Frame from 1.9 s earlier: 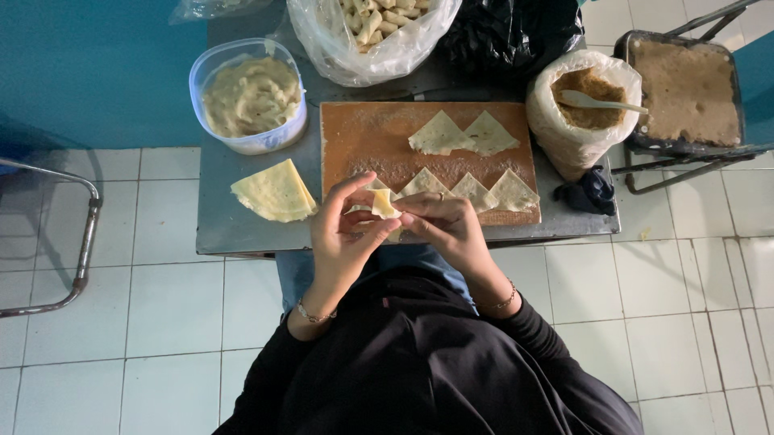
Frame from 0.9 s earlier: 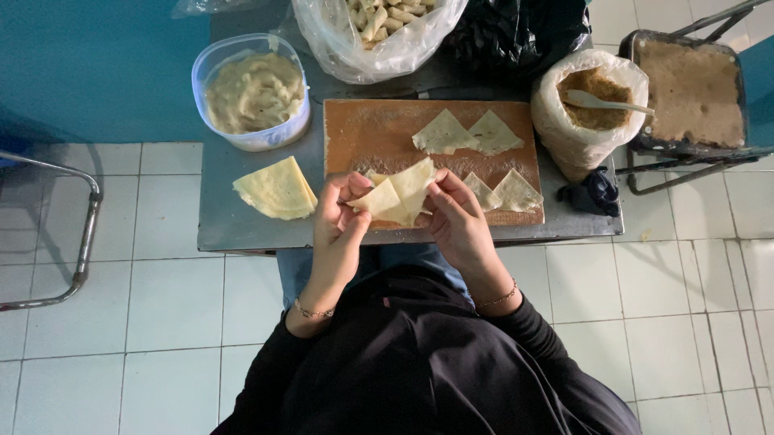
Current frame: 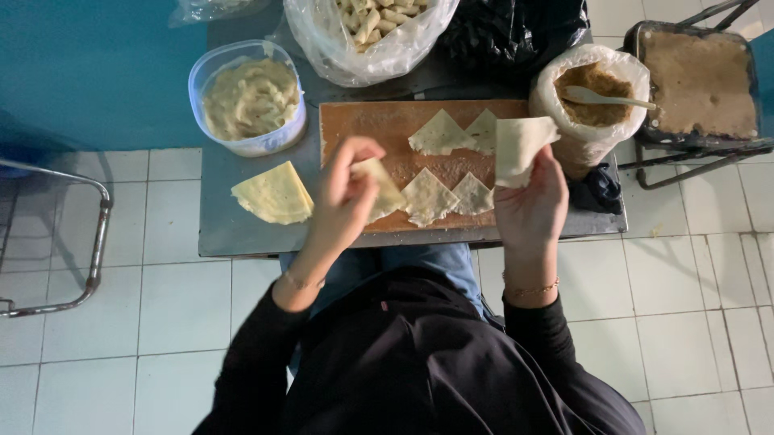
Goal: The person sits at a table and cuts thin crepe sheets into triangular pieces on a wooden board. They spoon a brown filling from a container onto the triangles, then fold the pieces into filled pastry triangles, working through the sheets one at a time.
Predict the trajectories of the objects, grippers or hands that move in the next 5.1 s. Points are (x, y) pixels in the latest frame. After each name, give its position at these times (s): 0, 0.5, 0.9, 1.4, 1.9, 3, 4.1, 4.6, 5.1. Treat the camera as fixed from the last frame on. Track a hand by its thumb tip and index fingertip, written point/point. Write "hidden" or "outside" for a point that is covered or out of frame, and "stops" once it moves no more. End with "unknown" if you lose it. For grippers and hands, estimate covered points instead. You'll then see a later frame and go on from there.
triangular crepe piece: (381, 185) (402, 131) (395, 131) (393, 131) (389, 133) (368, 136) stops
triangular crepe piece: (520, 147) (536, 147) (529, 149) (532, 150) (531, 150) (343, 194) (285, 193) (268, 192) (268, 192)
left hand: (374, 176)/(376, 152) (373, 129)/(380, 115) (365, 133)/(370, 118) (365, 134)/(369, 117) (361, 138)/(366, 121) (310, 185)/(328, 172) (271, 182)/(267, 173) (273, 174)/(263, 157) (298, 181)/(295, 171)
right hand: (546, 154)/(531, 126) (566, 151)/(552, 132) (559, 149)/(549, 131) (566, 150)/(555, 132) (565, 151)/(554, 134) (388, 222)/(382, 201) (421, 202)/(416, 185) (366, 149)/(348, 127) (266, 107)/(277, 88)

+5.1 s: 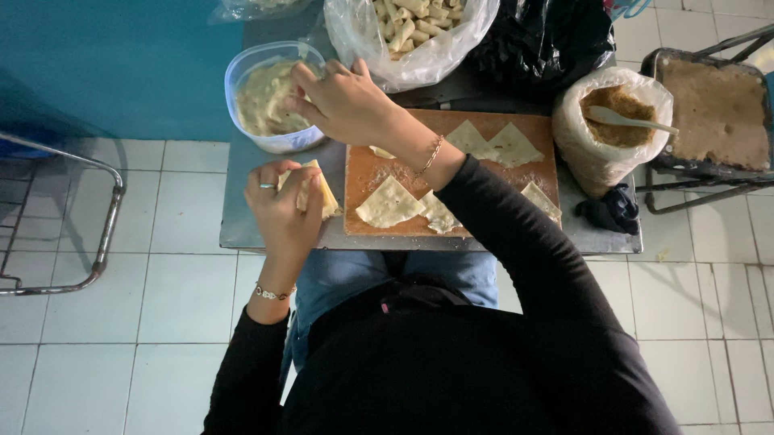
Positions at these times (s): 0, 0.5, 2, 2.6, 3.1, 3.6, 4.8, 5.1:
left hand: (318, 181)/(315, 171) (351, 197)/(352, 188) (387, 226)/(384, 208) (383, 220)/(385, 205) (432, 244)/(438, 218) (431, 240)/(440, 215) (426, 244)/(442, 216) (427, 247)/(440, 218)
right hand: (292, 107)/(304, 89) (353, 125)/(346, 108) (392, 259)/(392, 211) (389, 241)/(398, 187) (476, 204)/(485, 188) (440, 240)/(455, 201) (465, 219)/(466, 183) (523, 201)/(525, 196)

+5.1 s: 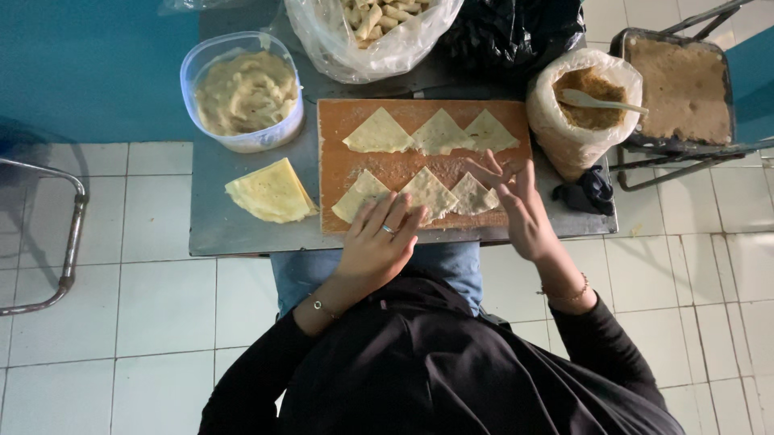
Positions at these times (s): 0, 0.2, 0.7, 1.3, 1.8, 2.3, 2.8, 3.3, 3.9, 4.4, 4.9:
left hand: (410, 239)/(421, 208) (428, 237)/(428, 207) (453, 242)/(461, 211) (452, 237)/(462, 207) (374, 235)/(371, 218) (360, 230)/(356, 212) (361, 229)/(358, 214) (363, 226)/(361, 208) stops
right hand: (502, 187)/(504, 182) (505, 200)/(502, 191) (454, 237)/(472, 202) (461, 240)/(467, 192) (380, 234)/(374, 190) (377, 240)/(388, 199) (407, 230)/(402, 204) (383, 240)/(397, 217) (244, 122)/(239, 112) (241, 138)/(249, 115) (229, 141)/(222, 105)

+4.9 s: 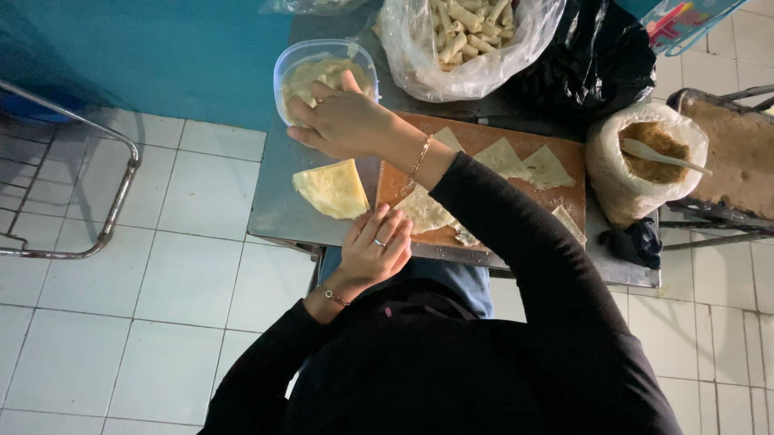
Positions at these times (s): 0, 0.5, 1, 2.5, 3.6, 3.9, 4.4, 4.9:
left hand: (403, 236)/(406, 222) (411, 235)/(403, 221) (519, 284)/(529, 257) (527, 273)/(531, 239) (511, 213)/(522, 185) (514, 214)/(513, 195) (514, 209)/(525, 180) (505, 201)/(523, 180)
right hand: (294, 137)/(293, 104) (506, 117)/(508, 117) (609, 220)/(602, 215) (517, 274)/(535, 237) (556, 163)/(535, 149) (526, 188)/(540, 156) (532, 197)/(544, 170) (524, 200)/(532, 171)

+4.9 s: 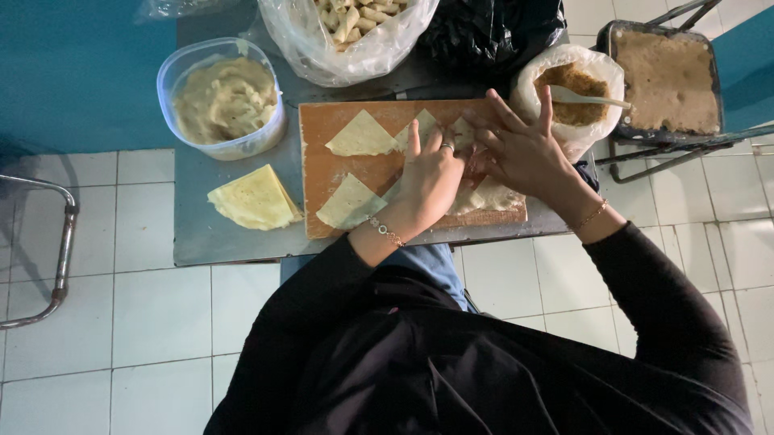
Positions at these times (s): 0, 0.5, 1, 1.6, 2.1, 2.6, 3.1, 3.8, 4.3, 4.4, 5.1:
left hand: (455, 169)/(468, 144) (457, 184)/(444, 142) (438, 181)/(424, 150) (430, 178)/(427, 145) (436, 181)/(428, 144) (403, 177)/(388, 141) (382, 179)/(372, 147) (376, 177)/(370, 148) (380, 181)/(374, 148) (378, 180)/(373, 148) (372, 173)/(363, 144)
right hand: (472, 164)/(475, 133) (482, 119)/(482, 93) (448, 157)/(446, 112) (433, 160)/(427, 120) (429, 162)/(425, 107) (439, 81)/(434, 90) (387, 135)/(364, 107) (373, 162)/(368, 117) (379, 158)/(368, 117) (373, 157)/(367, 115) (382, 178)/(396, 149)

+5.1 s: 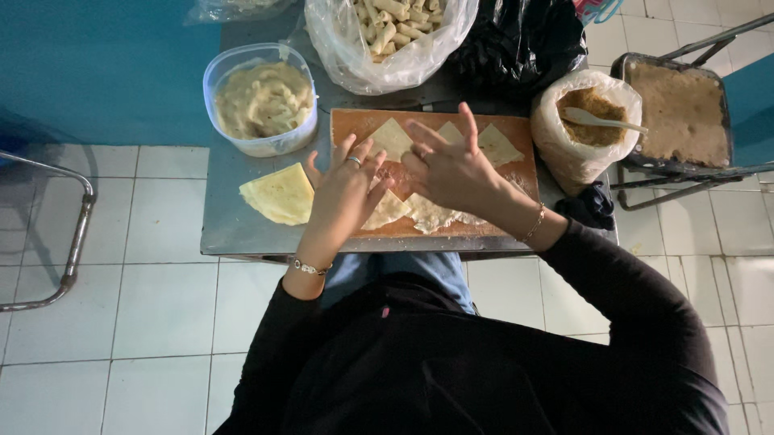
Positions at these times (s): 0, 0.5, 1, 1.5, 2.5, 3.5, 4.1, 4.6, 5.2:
white plastic spoon: (596, 120) (596, 120) (596, 120) (596, 120) (595, 104) (609, 121) (448, 162) (401, 193) (396, 190)
left hand: (390, 181)/(384, 153) (384, 185)/(379, 158) (349, 204)/(346, 185) (392, 212)/(375, 234) (413, 251)/(409, 260) (407, 272)/(422, 263) (338, 218)/(363, 214) (342, 215)/(370, 201) (343, 215)/(367, 203)
right hand: (399, 186)/(415, 160) (407, 194)/(412, 166) (376, 200)/(366, 173) (637, 123)/(646, 126) (614, 103)/(613, 98) (656, 122)/(642, 121) (482, 154)/(473, 156) (432, 187)/(435, 187) (430, 184)/(432, 183)

